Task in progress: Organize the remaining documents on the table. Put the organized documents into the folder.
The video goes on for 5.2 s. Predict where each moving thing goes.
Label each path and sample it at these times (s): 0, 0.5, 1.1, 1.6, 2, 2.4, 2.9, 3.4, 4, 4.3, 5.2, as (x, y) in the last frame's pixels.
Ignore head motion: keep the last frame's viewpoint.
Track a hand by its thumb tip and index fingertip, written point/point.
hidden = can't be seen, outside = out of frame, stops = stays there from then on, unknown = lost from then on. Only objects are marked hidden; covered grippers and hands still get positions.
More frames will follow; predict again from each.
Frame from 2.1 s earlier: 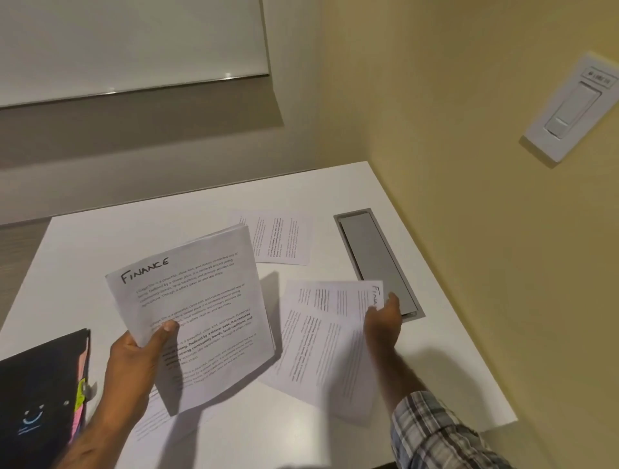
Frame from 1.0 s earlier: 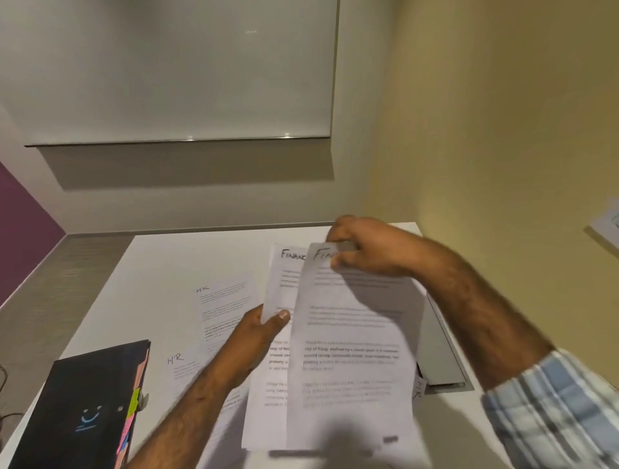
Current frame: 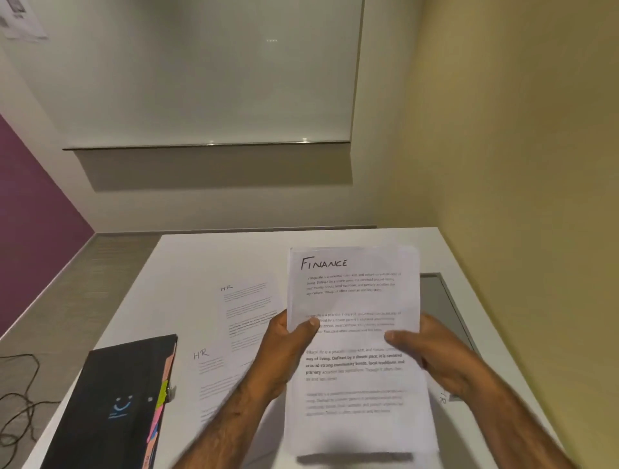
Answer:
stack of Finance papers: (356, 350) (356, 375) (358, 386) (355, 391) (331, 378) (294, 395) (216, 407) (205, 432) (202, 433) (199, 432) (204, 440)
left hand: (317, 324)/(320, 310) (325, 379)/(323, 362) (326, 398)/(329, 385) (322, 399)/(323, 388) (297, 362)/(304, 360) (256, 380)/(261, 371) (113, 429)/(111, 427) (153, 423)/(132, 389) (160, 409)/(141, 379) (159, 403)/(150, 371) (164, 376)/(152, 369)
right hand: (384, 340)/(375, 318) (390, 390)/(386, 369) (391, 411)/(383, 381) (388, 401)/(383, 383) (369, 390)/(359, 370) (330, 398)/(323, 382) (248, 406)/(245, 399) (234, 439)/(232, 436) (228, 442)/(229, 436) (226, 444)/(227, 437) (233, 451)/(232, 444)

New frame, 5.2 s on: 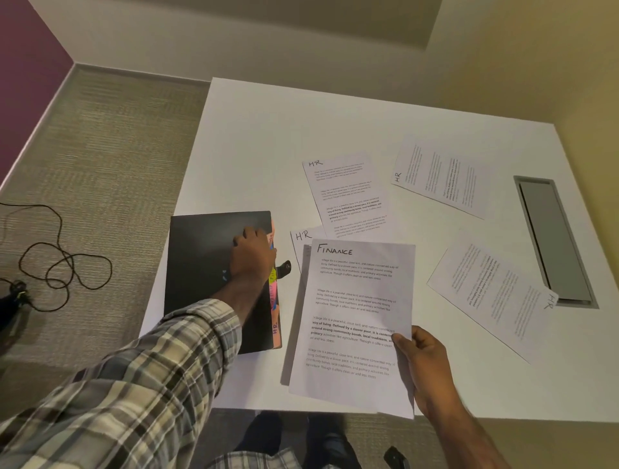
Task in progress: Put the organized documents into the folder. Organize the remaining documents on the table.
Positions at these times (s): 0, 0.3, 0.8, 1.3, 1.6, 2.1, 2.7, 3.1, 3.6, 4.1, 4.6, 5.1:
stack of Finance papers: (355, 324) (352, 321) (354, 318) (361, 309) (355, 292) (318, 258) (264, 280) (255, 264) (256, 257) hidden hidden hidden
black folder with colored tabs: (222, 280) (222, 279) (222, 280) (221, 279) (220, 286) (216, 286) (208, 286) (218, 287) (222, 286) (226, 280) (221, 283) (221, 283)
left hand: (271, 254)/(255, 245) (264, 252)/(256, 248) (272, 259)/(265, 244) (255, 243)/(256, 240) (243, 241)/(247, 229) (234, 235)/(236, 221) (235, 234)/(237, 233) (237, 233)/(238, 232) (240, 231)/(240, 228) (260, 235)/(254, 226) (317, 266)/(302, 233) (394, 282)/(376, 245)
right hand: (396, 338)/(390, 331) (392, 334)/(387, 326) (395, 333)/(389, 326) (399, 326)/(395, 320) (393, 310)/(388, 307) (354, 277)/(348, 274) (298, 286)/(291, 286) (259, 285)/(254, 292) (263, 297)/(257, 303) (286, 300)/(281, 312) (387, 334)/(385, 341) (469, 331)/(465, 325)

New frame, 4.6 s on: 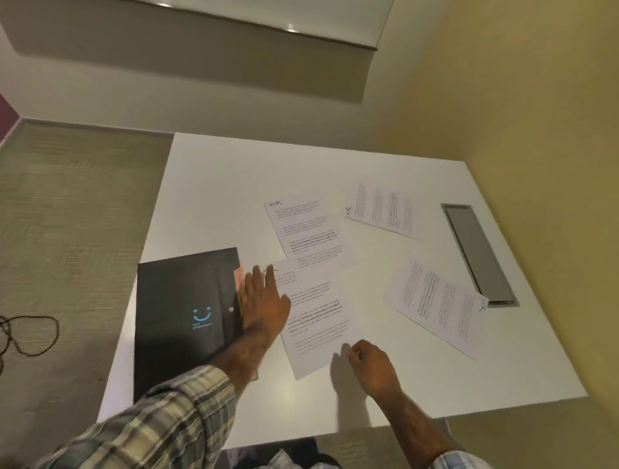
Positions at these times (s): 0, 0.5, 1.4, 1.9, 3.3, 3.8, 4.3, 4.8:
HR sheet: (437, 303) (437, 303) (433, 295) (435, 291) (426, 276) (429, 278) (388, 270) (403, 257)
HR sheet: (309, 235) (309, 235) (309, 235) (309, 235) (305, 235) (315, 238) (342, 254) (361, 247)
left hand: (284, 295)/(267, 266) (352, 300)/(333, 271) (444, 345)/(430, 318) (452, 311)/(434, 296) (318, 264)/(285, 261) (311, 265)/(298, 262) (354, 298)/(353, 275) (405, 268)/(399, 264)
right hand: (351, 348)/(351, 356) (415, 334)/(416, 332) (477, 317)/(474, 324) (469, 300)/(465, 295) (464, 281)/(464, 286) (466, 284)/(464, 286) (431, 279)/(426, 282) (438, 257)/(429, 248)

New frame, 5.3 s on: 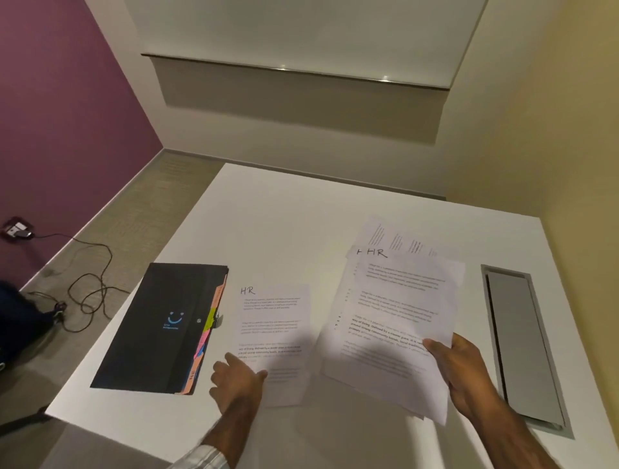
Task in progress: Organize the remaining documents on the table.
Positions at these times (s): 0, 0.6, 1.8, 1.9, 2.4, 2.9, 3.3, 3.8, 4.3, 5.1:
HR sheet: (395, 329) (412, 338) (394, 287) (399, 284) (388, 317) (342, 308) (311, 309) (299, 311) (309, 308) (321, 319)
HR sheet: (339, 309) (361, 318) hidden hidden hidden hidden hidden hidden hidden hidden
HR sheet: (273, 343) (281, 320) (385, 309) (391, 298) hidden hidden hidden hidden hidden hidden
HR sheet: (401, 239) (401, 239) (401, 239) (401, 239) (401, 239) (401, 239) (401, 239) (400, 254) (409, 295) (414, 286)
left hand: (267, 372)/(231, 361) (244, 338)/(246, 337) (359, 302)/(361, 289) (361, 300)/(363, 287) (354, 319)/(361, 306) (314, 299)/(315, 296) (289, 303)/(289, 292) (278, 306)/(277, 294) (288, 303)/(287, 291) (298, 311)/(297, 301)
right hand: (426, 344)/(424, 331) (451, 354)/(449, 341) (426, 326)/(423, 307) (426, 320)/(426, 301) (416, 332)/(413, 312) (405, 307)/(411, 291) (396, 328)/(412, 313) (401, 310)/(424, 294) (396, 380)/(417, 335) (412, 327)/(415, 316)

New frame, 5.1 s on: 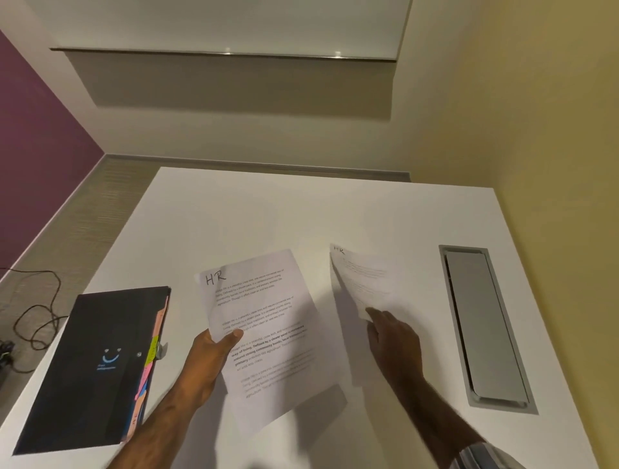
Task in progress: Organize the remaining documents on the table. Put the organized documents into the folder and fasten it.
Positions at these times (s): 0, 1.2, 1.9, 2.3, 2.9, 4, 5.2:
HR sheet: (269, 337) (347, 334) (351, 318) (353, 339) (353, 353) (355, 349) (180, 395)
HR sheet: (366, 285) (356, 327) hidden hidden hidden hidden hidden
left hand: (241, 333)/(241, 320) (301, 309)/(314, 295) (308, 323)/(311, 309) (315, 344)/(314, 324) (321, 349)/(323, 337) (321, 360)/(326, 346) (135, 402)/(119, 359)
right hand: (367, 330)/(370, 317) (414, 292)/(370, 310) (388, 327)/(383, 313) (400, 364)/(383, 332) (396, 359)/(383, 338) (388, 368)/(385, 352) (205, 421)/(203, 409)

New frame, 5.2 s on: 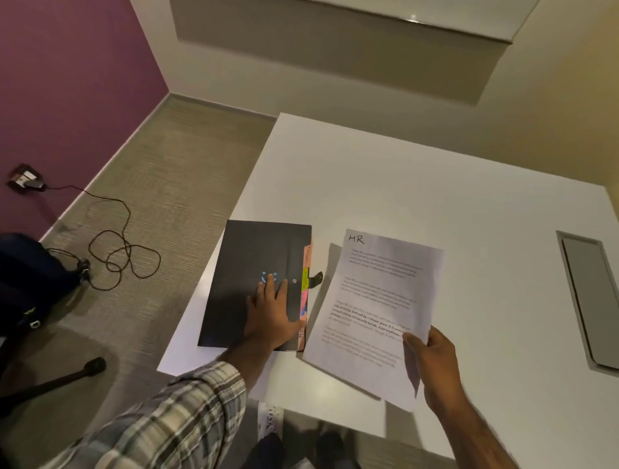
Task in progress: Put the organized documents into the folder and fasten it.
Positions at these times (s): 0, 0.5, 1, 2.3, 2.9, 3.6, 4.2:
black folder with colored tabs: (257, 283) (257, 283) (255, 284) (254, 273) (266, 276) (279, 283) (276, 282)
HR sheet: (375, 314) (374, 321) (383, 324) (311, 274) (301, 260) hidden hidden
left hand: (307, 318)/(283, 280) (305, 312)/(290, 278) (295, 300)/(303, 271) (284, 281)/(279, 265) (298, 278)/(288, 262) (322, 281)/(312, 280) (289, 297)/(277, 268)
right hand: (407, 337)/(405, 327) (406, 347)/(406, 336) (416, 350)/(416, 339) (338, 282)/(331, 286) (296, 280)/(292, 290) (349, 295)/(342, 296) (305, 294)/(311, 269)

